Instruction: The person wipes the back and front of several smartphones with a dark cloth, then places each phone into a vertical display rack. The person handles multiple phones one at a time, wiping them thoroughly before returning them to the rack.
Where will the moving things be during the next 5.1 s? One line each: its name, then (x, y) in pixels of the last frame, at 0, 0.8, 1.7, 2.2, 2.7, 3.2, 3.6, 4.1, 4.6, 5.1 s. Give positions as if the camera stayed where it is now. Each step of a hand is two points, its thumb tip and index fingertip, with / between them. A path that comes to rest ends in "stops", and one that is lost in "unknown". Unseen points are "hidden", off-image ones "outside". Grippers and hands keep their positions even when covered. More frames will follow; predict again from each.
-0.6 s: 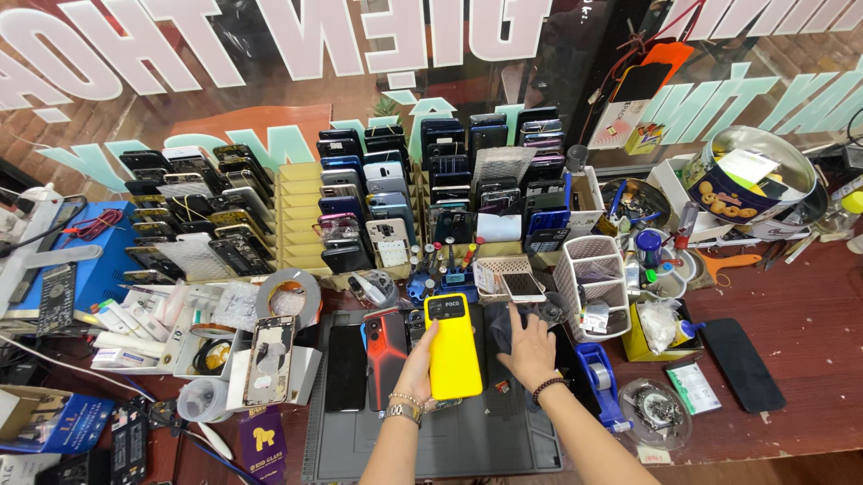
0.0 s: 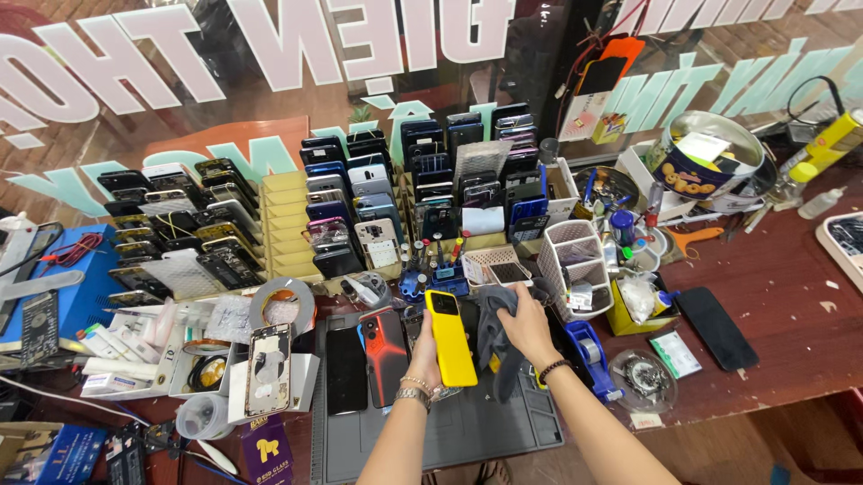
yellow smartphone: (450, 338) (463, 339) (451, 334) (442, 339) (470, 354) (496, 353) (528, 356) (453, 345) (400, 342) (425, 346)
dark grey cloth: (499, 337) (499, 294) (477, 295) (421, 323) (421, 323) (421, 323) (421, 323) (421, 323) (437, 322) (423, 315)
small yellow tube: (494, 362) (494, 362) (501, 366) (505, 368) (553, 344) (600, 320) hidden hidden hidden hidden
left hand: (425, 306)/(461, 319) (437, 305)/(471, 311) (430, 307)/(457, 311) (432, 319)/(440, 317) (458, 336)/(474, 341) (483, 335)/(498, 337) (515, 336)/(528, 341) (435, 326)/(453, 328) (364, 323)/(405, 314) (409, 320)/(426, 317)
right hand: (500, 310)/(509, 293) (519, 288)/(527, 266) (468, 294)/(480, 276) (488, 334)/(490, 328) (499, 369)/(501, 356) (599, 321)/(621, 321) (586, 319)/(601, 315) (479, 365)/(475, 323) (439, 347)/(443, 308) (439, 312)/(446, 280)

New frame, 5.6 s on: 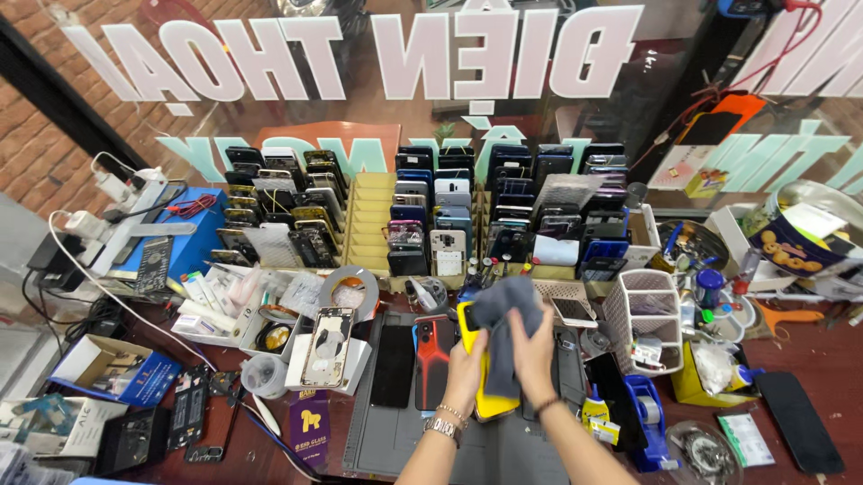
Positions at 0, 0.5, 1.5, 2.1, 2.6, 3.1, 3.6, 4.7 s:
yellow smartphone: (483, 361) (425, 317) (386, 177) (383, 179) (373, 167) stops
dark grey cloth: (507, 327) (504, 368) hidden hidden (512, 378) (499, 364) (593, 359) (573, 363)
left hand: (484, 334)/(490, 346) (426, 300)/(421, 292) (393, 210)/(381, 183) (404, 221)/(385, 202) (452, 272)/(459, 263) (469, 336)/(470, 331) (504, 360)/(488, 347) (535, 363)/(526, 328)
right hand: (507, 317)/(525, 308) (477, 312)/(486, 299) (409, 175)/(413, 164) (411, 179)/(416, 156) (474, 263)/(476, 259) (496, 382)/(513, 339) (618, 349)/(625, 338) (586, 360)/(595, 352)

